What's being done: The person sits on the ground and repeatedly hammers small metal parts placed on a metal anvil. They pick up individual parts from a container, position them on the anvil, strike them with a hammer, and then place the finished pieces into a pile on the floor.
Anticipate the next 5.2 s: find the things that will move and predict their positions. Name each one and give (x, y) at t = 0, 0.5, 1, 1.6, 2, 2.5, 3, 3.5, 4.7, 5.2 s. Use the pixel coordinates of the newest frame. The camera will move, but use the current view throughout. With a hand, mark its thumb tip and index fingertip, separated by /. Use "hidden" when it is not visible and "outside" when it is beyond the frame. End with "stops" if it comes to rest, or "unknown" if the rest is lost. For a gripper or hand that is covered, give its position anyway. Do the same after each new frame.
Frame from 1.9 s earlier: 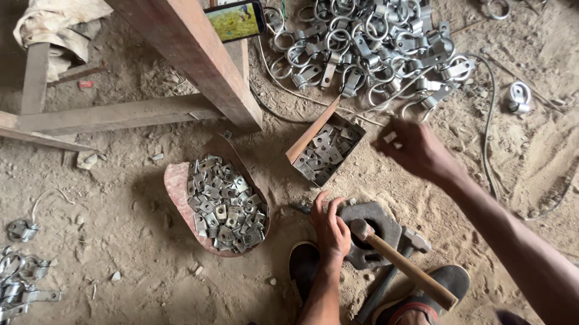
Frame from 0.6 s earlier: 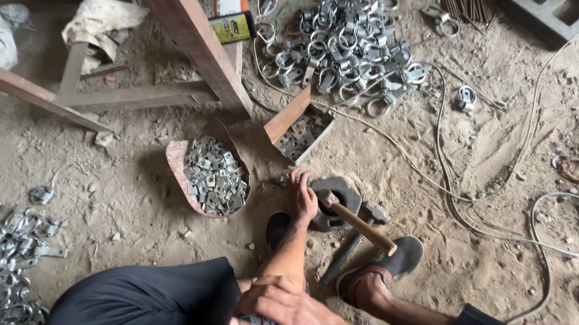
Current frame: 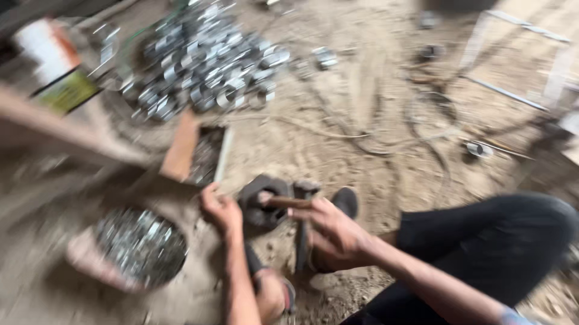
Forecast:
left hand: (221, 197)/(217, 184) (357, 250)/(431, 226) (404, 303)/(411, 245) (416, 293)/(423, 266) (413, 300)/(406, 281) (394, 279)/(386, 262) (378, 281)/(368, 257) (375, 295)/(368, 262) (145, 276)/(135, 250) (167, 253)/(155, 230)
right hand: (315, 238)/(301, 218) (349, 149)/(349, 144) (374, 148)/(375, 146) (362, 141)/(361, 140) (394, 142)/(393, 143) (408, 140)/(405, 143) (437, 144)/(429, 151) (435, 148)/(426, 153) (294, 218)/(287, 203) (295, 211)/(287, 199)

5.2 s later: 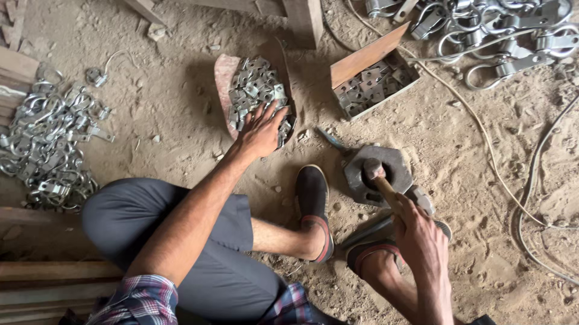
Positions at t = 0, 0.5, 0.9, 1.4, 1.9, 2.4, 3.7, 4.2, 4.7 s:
wooden-handled hammer: (389, 194) (432, 181) (428, 207) (410, 216) (434, 217) (422, 212) (460, 131) (435, 133) (450, 120)
small square metal bracket with hole: hidden hidden hidden (282, 110) (279, 105) (300, 91) hidden hidden hidden
left hand: (274, 133)/(282, 108) (280, 126)/(281, 117) (286, 131)/(285, 119) (284, 131)/(286, 119) (286, 127)/(285, 106) (301, 102)/(298, 85) (280, 50)/(268, 41) (283, 51)/(271, 43) (277, 36)/(270, 39)
right hand: (396, 213)/(400, 195) (397, 213)/(401, 193) (395, 217)/(401, 195) (395, 216)/(398, 195) (399, 210)/(402, 190) (399, 211)/(400, 191) (404, 208)/(412, 193) (395, 213)/(410, 197) (399, 204)/(413, 189)

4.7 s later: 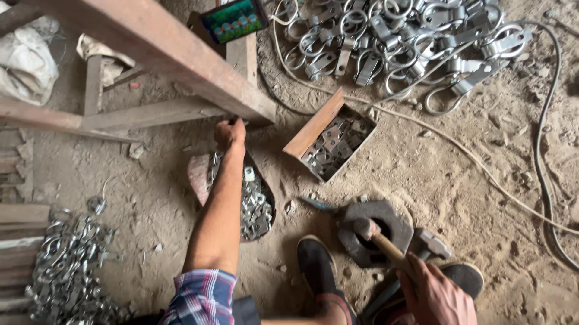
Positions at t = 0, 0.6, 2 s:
wooden-handled hammer: (389, 249) (385, 263) (396, 249)
small square metal bracket with hole: hidden (226, 156) (346, 270)
left hand: (240, 118)/(234, 122) (228, 156)/(226, 159) (339, 265)/(351, 264)
right hand: (400, 275)/(412, 250) (394, 284)/(404, 276) (403, 279)/(411, 250)

